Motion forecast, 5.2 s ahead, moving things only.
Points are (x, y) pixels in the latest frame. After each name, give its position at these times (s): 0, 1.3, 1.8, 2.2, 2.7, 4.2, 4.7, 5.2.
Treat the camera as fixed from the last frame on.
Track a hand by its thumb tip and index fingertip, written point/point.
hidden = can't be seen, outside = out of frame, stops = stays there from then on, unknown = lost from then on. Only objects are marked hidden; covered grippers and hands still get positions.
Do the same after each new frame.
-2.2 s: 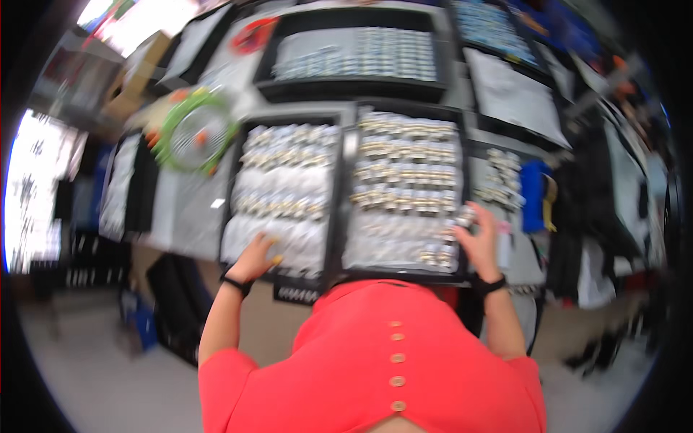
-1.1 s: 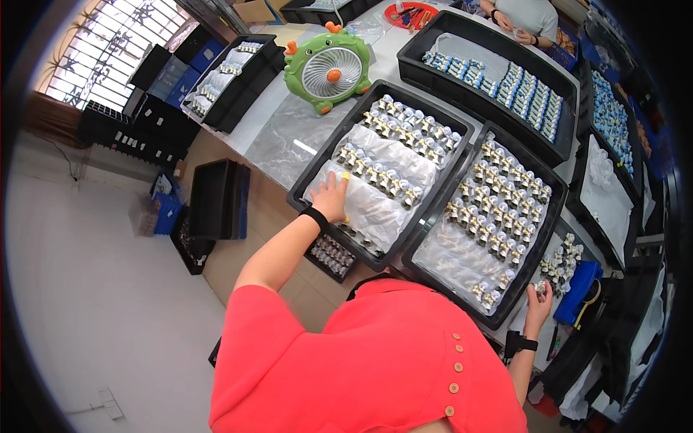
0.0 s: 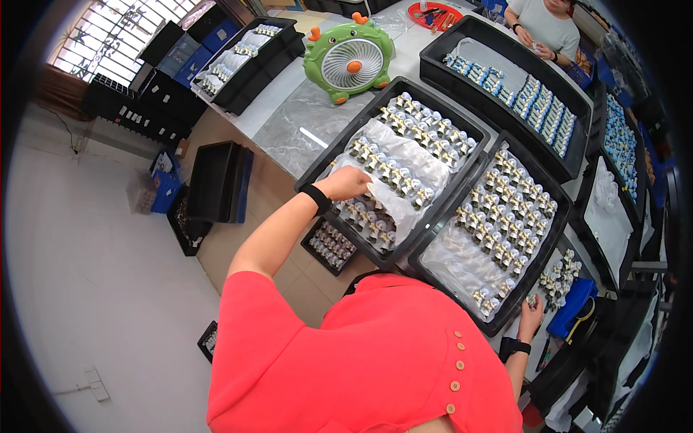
white tissue liner sheet: (384, 199) (368, 200) (367, 199) (373, 202) (368, 198) (372, 201) (371, 199) (367, 194)
left hand: (365, 188)/(369, 187) (370, 227)/(379, 209) (346, 210)/(348, 201) (332, 191)/(327, 169) (331, 193)/(331, 182) (335, 192)/(337, 165) (346, 188)/(355, 170) (352, 227)/(365, 210)
right hand: (524, 300)/(536, 295) (519, 303)/(530, 291) (520, 305)/(531, 290) (461, 254)/(469, 238) (395, 241)/(395, 227) (392, 238)/(391, 234) (390, 241)/(388, 237) (385, 240)/(383, 231)

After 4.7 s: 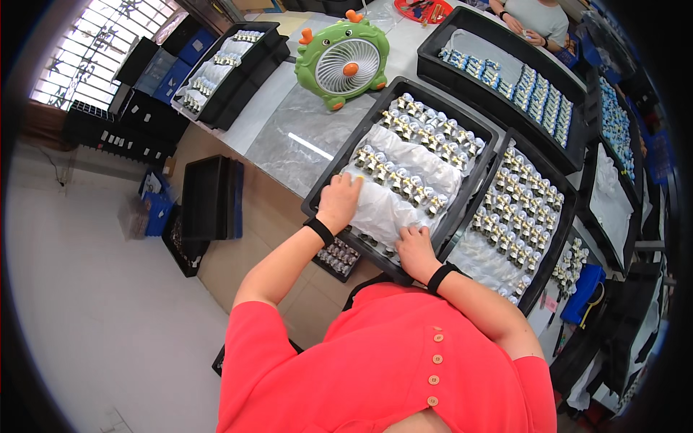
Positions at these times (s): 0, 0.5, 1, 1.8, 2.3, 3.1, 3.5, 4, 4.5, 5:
left hand: (353, 201)/(361, 181) (364, 241)/(375, 222) (354, 216)/(373, 205) (354, 223)/(355, 222) (379, 243)/(385, 232) (360, 229)/(358, 201) (375, 247)/(372, 227) (373, 239)/(367, 223) stops
right hand: (404, 251)/(402, 247) (400, 251)/(397, 242) (405, 244)/(403, 241) (405, 252)/(403, 252) (403, 256)/(401, 255) (395, 262)/(403, 257) (415, 272)/(410, 256) unknown

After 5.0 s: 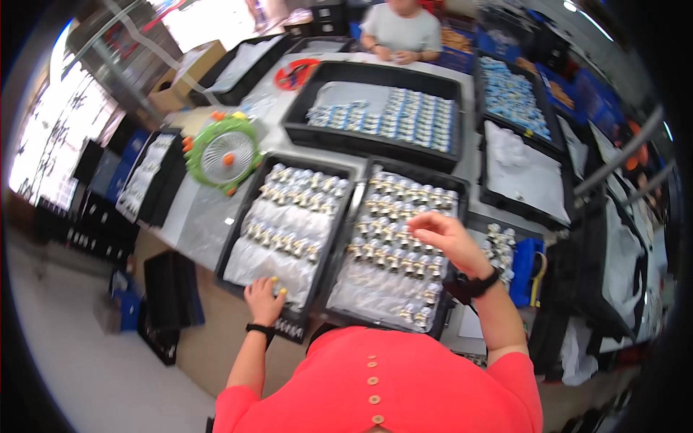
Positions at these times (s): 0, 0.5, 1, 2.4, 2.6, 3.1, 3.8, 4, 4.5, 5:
white and gold figurine: (459, 296) (459, 296) (459, 296) (459, 296) (456, 298) (455, 286) (289, 292) (293, 294) (299, 299) (306, 295)
left hand: (283, 292)/(274, 281) (279, 295)/(272, 285) (281, 296)/(272, 284) (289, 306)/(289, 286) (290, 306)/(290, 292) (297, 306)/(296, 295) (292, 296)/(297, 290) (295, 293)/(299, 285) (302, 295)/(303, 288) (311, 295)/(305, 290)
right hand: (421, 232)/(413, 225) (485, 202)/(486, 199) (487, 207)/(492, 196) (457, 310)/(469, 291) (452, 307)/(465, 285) (451, 290)/(469, 267) (306, 307)/(302, 284) (308, 307)/(306, 282) (328, 301)/(329, 289) (352, 312)/(351, 299)

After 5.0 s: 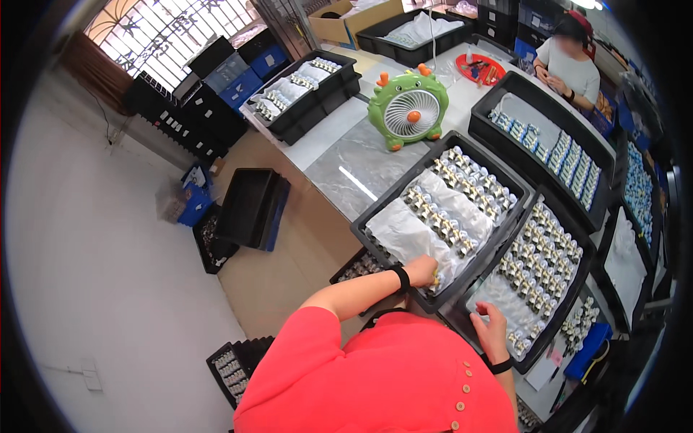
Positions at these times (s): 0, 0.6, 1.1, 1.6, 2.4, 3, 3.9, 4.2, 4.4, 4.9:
white and gold figurine: (520, 280) (520, 280) (520, 280) (520, 280) (520, 280) (521, 278) (508, 306) (500, 304) stops
left hand: (433, 282)/(427, 274) (432, 279)/(428, 274) (433, 281)/(427, 276) (425, 274)/(425, 269) (426, 280)/(428, 271) (450, 287)/(454, 278) (498, 317)/(509, 287) (492, 307)/(500, 287) (490, 304)/(496, 287) (483, 296)/(488, 282)
right hand: (474, 317)/(479, 305) (470, 317)/(474, 305) (468, 315)/(472, 303) (506, 315)/(511, 307) (526, 314)/(532, 306) (511, 291)/(529, 272) (490, 328)/(530, 296) (482, 330)/(526, 286) (479, 330)/(522, 285) (478, 324)/(522, 283)

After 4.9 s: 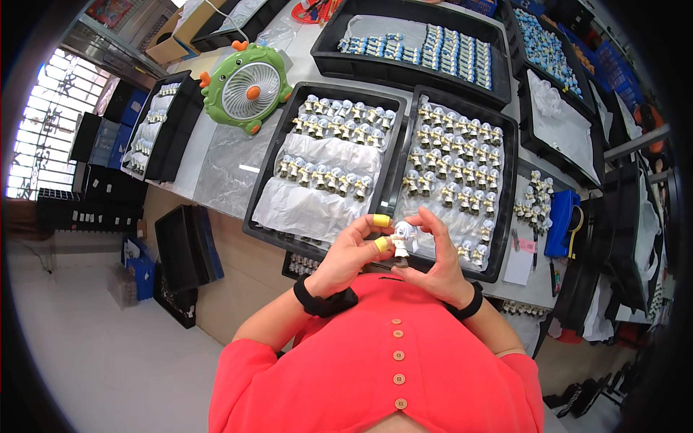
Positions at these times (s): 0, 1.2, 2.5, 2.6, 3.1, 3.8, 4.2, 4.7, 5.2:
white and gold figurine: (403, 240) (393, 245) (335, 234) (334, 234) (336, 234) (334, 233) (277, 207) hidden hidden
left hand: (386, 239)/(388, 220) (378, 232)/(399, 222) (335, 239)/(324, 223) (337, 241)/(325, 225) (340, 240)/(331, 225) (329, 231)/(325, 220) (277, 208)/(273, 197) (271, 209)/(268, 197) (272, 210)/(272, 200)
right hand: (398, 269)/(422, 208) (390, 275)/(420, 209) (441, 245)/(444, 226) (441, 244)/(443, 226) (440, 246)/(441, 230) (442, 245)/(443, 229) (442, 245)/(443, 230) (434, 244)/(434, 228) (417, 250)/(418, 234)

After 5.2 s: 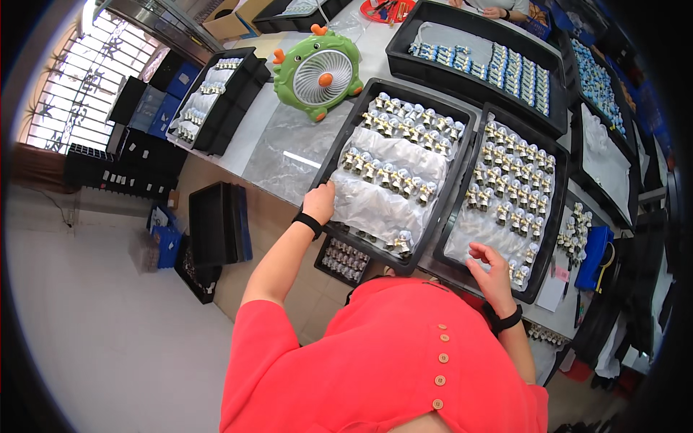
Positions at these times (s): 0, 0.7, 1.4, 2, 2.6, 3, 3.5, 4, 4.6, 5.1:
white and gold figurine: (515, 218) (515, 218) (515, 218) (515, 218) (521, 215) (501, 245) (491, 249) (486, 251) (507, 258) (535, 284)
left hand: (327, 200)/(328, 190) (322, 192)/(322, 182) (383, 215)/(384, 199) (429, 249)/(431, 233) (425, 240)/(427, 220) (487, 253)/(492, 226) (477, 260)/(483, 227) (477, 271)/(482, 229) (495, 274)/(505, 240) (522, 300)/(533, 269)
right hand: (471, 261)/(474, 246) (474, 265)/(477, 249) (526, 245)/(531, 231) (513, 230)/(515, 207) (515, 229)/(524, 200) (490, 269)/(519, 221) (476, 279)/(500, 235) (474, 272)/(498, 236) (560, 273)/(561, 270) (545, 262)/(551, 260)

